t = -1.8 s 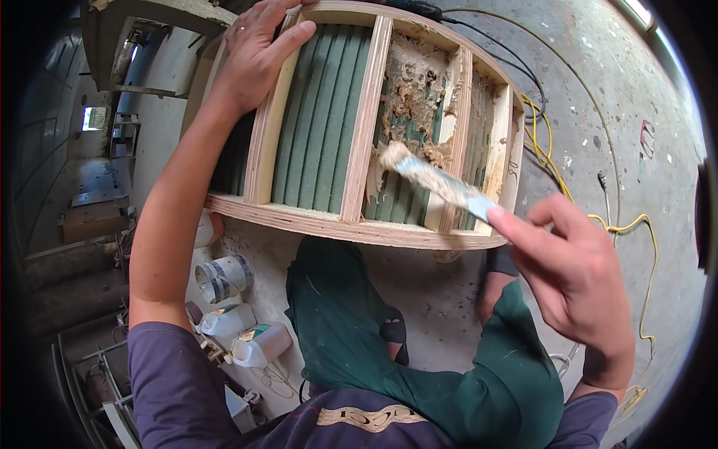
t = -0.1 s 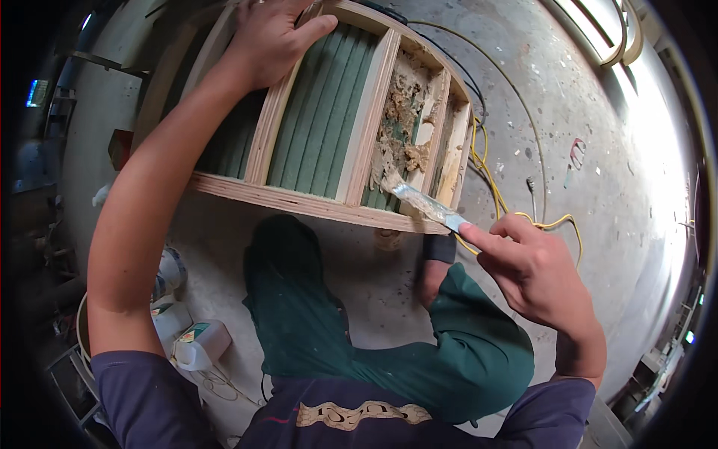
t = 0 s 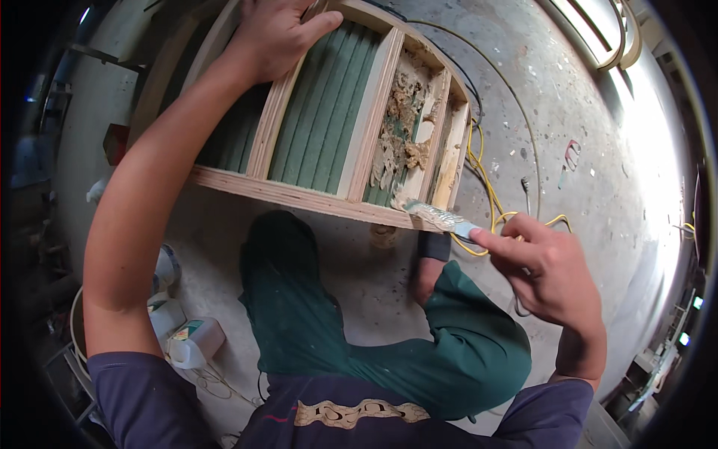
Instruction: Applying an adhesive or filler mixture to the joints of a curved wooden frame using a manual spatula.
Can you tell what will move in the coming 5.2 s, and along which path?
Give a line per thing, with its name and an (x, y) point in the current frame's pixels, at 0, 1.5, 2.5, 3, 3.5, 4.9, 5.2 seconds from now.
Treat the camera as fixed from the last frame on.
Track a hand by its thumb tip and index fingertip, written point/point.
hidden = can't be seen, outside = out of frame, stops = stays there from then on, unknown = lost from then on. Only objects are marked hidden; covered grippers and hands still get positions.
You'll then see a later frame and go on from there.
curved wooden frame with green slats: (309, 112) (297, 116) (294, 113) (305, 105) stops
long metal spatula: (442, 219) (467, 212) (424, 167) (410, 166) (449, 206) (476, 198) (470, 181)
right hand: (505, 258)/(481, 228) (514, 262)/(499, 236) (461, 197)/(449, 195) (445, 189)/(442, 192) (476, 221)/(474, 226) (531, 227)/(520, 206) (532, 199)/(523, 183)

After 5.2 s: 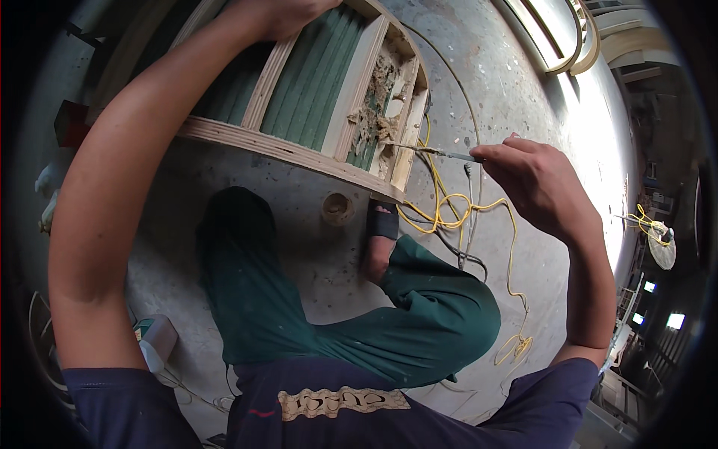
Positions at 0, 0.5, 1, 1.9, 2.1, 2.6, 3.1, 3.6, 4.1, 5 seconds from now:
curved wooden frame with green slats: (280, 79) (282, 81) (294, 77) (287, 76) (285, 75) (289, 76) (290, 72) (296, 74) (291, 71) (273, 88)
long metal spatula: (438, 152) (433, 170) (386, 171) (398, 162) (418, 146) (409, 153) (393, 152) (393, 169) (414, 178) (407, 238)
right hand: (492, 167)/(483, 154) (484, 166)/(479, 166) (443, 195)/(428, 174) (461, 183)/(443, 164) (481, 175)/(467, 153) (465, 183)/(451, 159) (447, 201)/(434, 175) (437, 227)/(425, 199) (447, 222)/(436, 193) (449, 254)/(440, 241)

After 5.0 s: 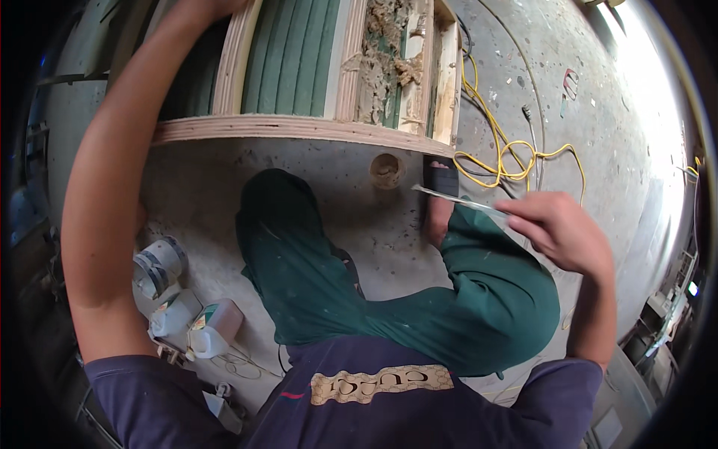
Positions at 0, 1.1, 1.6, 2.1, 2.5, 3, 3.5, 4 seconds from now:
curved wooden frame with green slats: (280, 58) (284, 71) (285, 74) (287, 78) (293, 68) (314, 47) (310, 39) (285, 41)
long metal spatula: (462, 202) (392, 183) (385, 184) (399, 191) (389, 201) (469, 205) (467, 90) (410, 70)
right hand: (512, 220)/(501, 204) (405, 185)/(407, 188) (408, 187)/(406, 193) (417, 198)/(409, 190) (415, 202)/(406, 198) (504, 207)/(491, 185) (534, 75)/(515, 49) (446, 7)/(462, 4)

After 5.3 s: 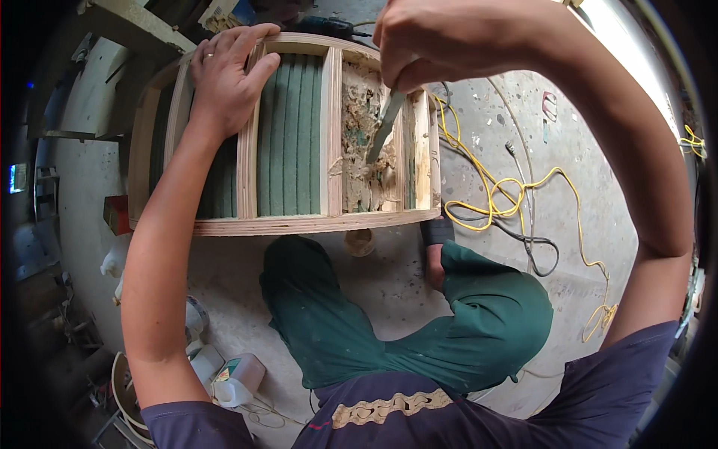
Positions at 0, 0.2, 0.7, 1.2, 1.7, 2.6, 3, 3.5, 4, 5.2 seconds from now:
curved wooden frame with green slats: (278, 137) (283, 131) (283, 133) (284, 132) (280, 131) (274, 137) (271, 136) (277, 131) (289, 126) (248, 147)
long metal spatula: (385, 126) (382, 158) (395, 137) (426, 150) (444, 170) (426, 200) (421, 211) (470, 233) (549, 161) (555, 220)
left hand: (272, 55)/(276, 27) (273, 54)/(277, 26) (273, 56)/(275, 28) (272, 55)/(274, 27) (274, 55)/(275, 28) (277, 53)/(278, 24) (278, 52)/(282, 23) (278, 56)/(279, 27) (248, 54)/(248, 19) (166, 233)/(174, 199)
right hand: (404, 69)/(423, 55) (405, 87)/(420, 71) (444, 111)/(435, 102) (474, 143)/(467, 133) (490, 168)/(492, 157) (501, 223)/(470, 195) (492, 242)/(465, 222) (508, 256)/(487, 234) (555, 233)/(545, 209) (542, 237)/(528, 239)

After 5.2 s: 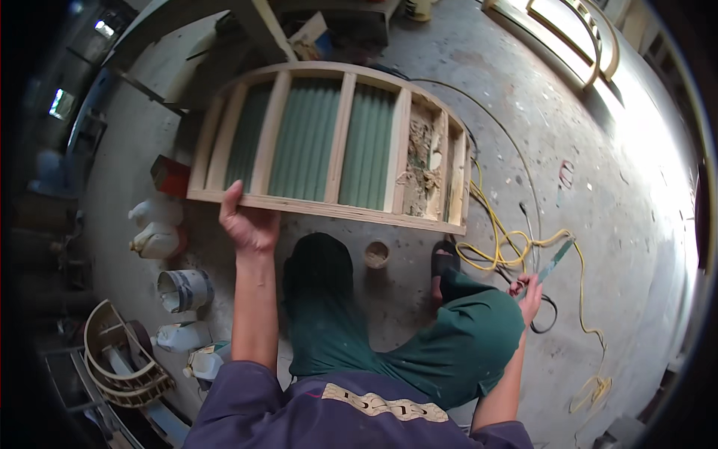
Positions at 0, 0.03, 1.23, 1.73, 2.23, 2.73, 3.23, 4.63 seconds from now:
curved wooden frame with green slats: (325, 146) (329, 147) (301, 160) (313, 147) (314, 146) (329, 149) (297, 178) hidden
long metal spatula: (552, 265) (555, 268) (572, 340) (536, 285) (548, 274) (543, 196) (633, 253) (647, 315)
left hand: (240, 183)/(253, 163) (238, 186)/(251, 165) (271, 192)/(297, 178) (302, 217)/(317, 198) (328, 184)/(342, 181) (340, 198)/(352, 195) (342, 298)/(365, 274) unknown
right hand: (539, 279)/(527, 280) (538, 280)/(526, 281) (556, 353)/(546, 340) (504, 315)/(496, 298) (522, 300)/(508, 284) (524, 231)/(511, 220) (622, 282)/(612, 279) (629, 333)/(609, 353)

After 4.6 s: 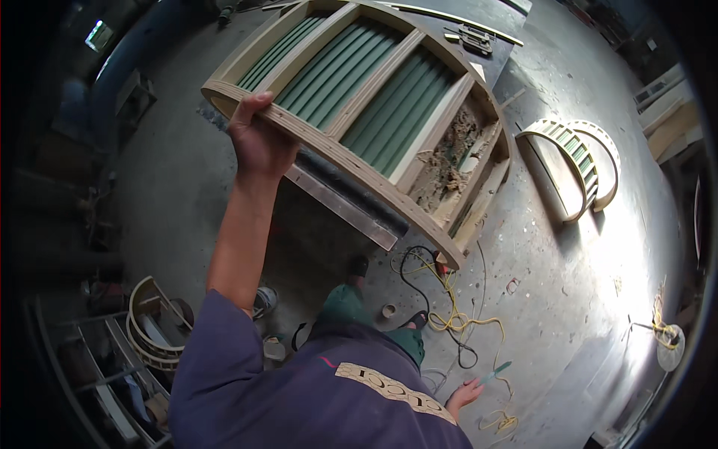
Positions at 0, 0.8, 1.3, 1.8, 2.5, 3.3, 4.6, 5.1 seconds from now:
curved wooden frame with green slats: (365, 107) (350, 115) (368, 126) (416, 175) (405, 236) (406, 231) (397, 272) (382, 280)
long metal spatula: (491, 375) (457, 366) (425, 373) (410, 399) (473, 386) (465, 395) (462, 362) (445, 385)
left hand: (264, 92)/(288, 73) (252, 94)/(269, 79) (350, 86)/(358, 89) (338, 128)/(346, 130) (341, 238)/(347, 228) (329, 230)/(335, 214) (326, 283)/(338, 271) (341, 306)/(348, 291)
right hand: (480, 377)/(472, 381) (444, 371)/(438, 373) (411, 374)/(406, 374) (403, 391)/(397, 391) (464, 387)/(458, 388) (456, 397)/(451, 398) (451, 368)/(446, 371) (434, 395)/(430, 395)

